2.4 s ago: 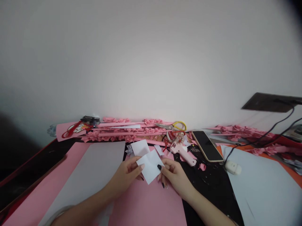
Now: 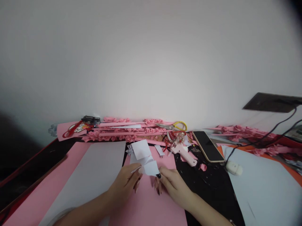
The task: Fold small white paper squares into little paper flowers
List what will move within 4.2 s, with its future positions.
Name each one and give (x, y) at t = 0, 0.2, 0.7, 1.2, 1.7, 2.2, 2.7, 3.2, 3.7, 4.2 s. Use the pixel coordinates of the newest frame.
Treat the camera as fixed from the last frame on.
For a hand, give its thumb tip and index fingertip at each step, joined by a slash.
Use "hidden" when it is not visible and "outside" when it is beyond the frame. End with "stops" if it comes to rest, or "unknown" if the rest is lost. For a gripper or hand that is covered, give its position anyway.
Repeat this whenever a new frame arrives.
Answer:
small white origami paper square: (150, 168) (150, 169) (151, 168) (151, 173) (152, 171) (150, 171) (152, 175) (152, 167) (150, 157) (153, 161)
left hand: (143, 167)/(139, 183) (144, 168)/(138, 185) (145, 168)/(142, 182) (148, 172)/(149, 177) (146, 173)/(150, 169) (148, 168)/(151, 162) (147, 170)/(150, 168) (143, 164)/(146, 164) (142, 159)/(144, 157) (145, 162)/(148, 174)
right hand: (159, 173)/(155, 188) (159, 173)/(156, 188) (160, 174)/(161, 170) (161, 176)/(152, 176) (156, 178)/(157, 155) (157, 168)/(152, 171) (161, 170)/(157, 166) (167, 167)/(161, 165) (161, 166)/(158, 159) (162, 166)/(162, 173)

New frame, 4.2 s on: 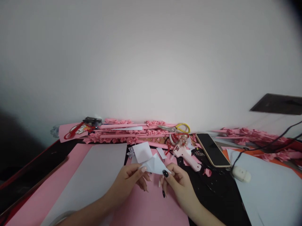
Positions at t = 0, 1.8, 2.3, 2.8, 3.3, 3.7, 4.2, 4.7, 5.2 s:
small white origami paper square: (155, 166) (153, 174) (154, 173) (153, 171) (152, 170) (156, 170) (154, 166) (152, 166) (156, 179)
left hand: (146, 167)/(149, 179) (148, 175)/(152, 172) (149, 176)/(151, 172) (150, 175)/(154, 174) (150, 173)/(154, 172) (154, 170)/(157, 172) (151, 165)/(146, 159) (150, 165)/(150, 174) (154, 176)/(154, 177)
right hand: (164, 172)/(165, 180) (156, 177)/(150, 182) stops

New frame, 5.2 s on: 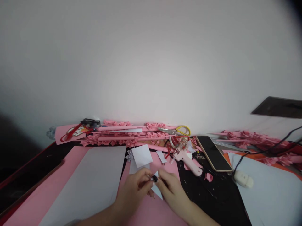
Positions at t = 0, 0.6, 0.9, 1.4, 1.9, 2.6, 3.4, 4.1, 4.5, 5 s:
small white origami paper square: (156, 186) (154, 176) (155, 177) (153, 180) (152, 180) (152, 181) (153, 182) (156, 183) (156, 185) (156, 178)
left hand: (154, 182)/(154, 183) (154, 176)/(160, 173) (154, 179)/(161, 179) (151, 178)/(153, 191) (151, 176)/(155, 180) (151, 175)/(153, 190) (155, 180)/(154, 187) (155, 179)/(153, 192) (156, 180)/(150, 189) (153, 172)/(151, 183)
right hand: (155, 177)/(161, 189) (158, 176)/(159, 184) (162, 174)/(162, 176) (158, 176)/(160, 180) (157, 178)/(161, 192) (156, 178)/(160, 193) (156, 177)/(163, 190) (157, 175)/(163, 186) (155, 176)/(166, 189) (159, 170)/(159, 191)

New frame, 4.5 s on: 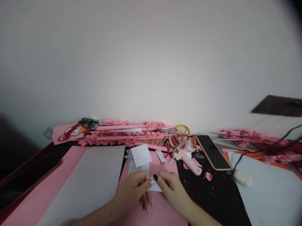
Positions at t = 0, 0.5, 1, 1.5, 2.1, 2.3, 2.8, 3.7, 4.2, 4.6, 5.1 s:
small white origami paper square: (155, 185) (155, 178) (154, 176) (154, 177) (155, 175) (152, 175) (152, 179) (156, 180) (157, 180) (158, 178) (153, 177)
left hand: (155, 180)/(149, 189) (152, 172)/(151, 183) (152, 171)/(152, 181) (154, 173)/(151, 182) (153, 175)/(145, 182) (153, 176)/(153, 180) (153, 177)/(153, 182) (155, 175)/(154, 181) (156, 175)/(154, 181) (156, 176)/(156, 181) (155, 175)/(157, 181)
right hand: (154, 176)/(165, 188) (159, 169)/(158, 190) (158, 169)/(157, 191) (157, 170)/(157, 190) (158, 169)/(167, 185) (156, 173)/(161, 184) (161, 172)/(157, 168) (163, 173)/(158, 167) (159, 172)/(159, 175) (163, 173)/(155, 168) (161, 178)/(150, 165)

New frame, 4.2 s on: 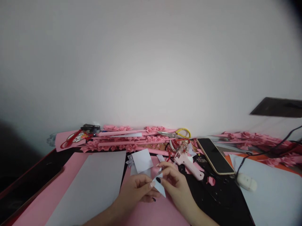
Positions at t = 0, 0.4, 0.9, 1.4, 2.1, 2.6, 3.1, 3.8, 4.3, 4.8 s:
small white origami paper square: (159, 186) (159, 184) (155, 182) (154, 184) (158, 178) (160, 193) (159, 192) (159, 192) (160, 193) (161, 195)
left hand: (157, 181)/(156, 187) (157, 181)/(158, 187) (156, 181)/(159, 186) (158, 185)/(160, 190) (154, 178)/(157, 186) (157, 193)/(157, 201) (155, 186)/(158, 195) (155, 185)/(158, 195) (154, 181)/(157, 198) (154, 188)/(155, 203)
right hand: (160, 178)/(160, 180) (164, 178)/(156, 174) (163, 184)/(151, 170) (161, 188)/(150, 171) (164, 171)/(162, 167) (158, 179)/(167, 193) (158, 181)/(164, 195) (158, 181)/(165, 194) (157, 182)/(163, 196) (157, 182)/(160, 196)

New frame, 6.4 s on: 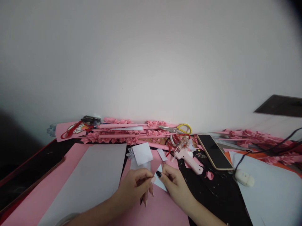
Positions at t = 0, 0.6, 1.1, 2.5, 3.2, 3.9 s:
small white origami paper square: (159, 180) (158, 182) (158, 169) (149, 172) (148, 170) (153, 182)
left hand: (154, 178)/(153, 189) (151, 187)/(147, 197) (154, 179)/(151, 173) (151, 168)/(154, 170) (154, 174)/(154, 166) (159, 187)/(157, 173)
right hand: (158, 171)/(166, 182) (154, 184)/(165, 193) (163, 170)/(163, 184) (163, 184)/(150, 171) (162, 184)/(150, 169) (157, 177)/(159, 193)

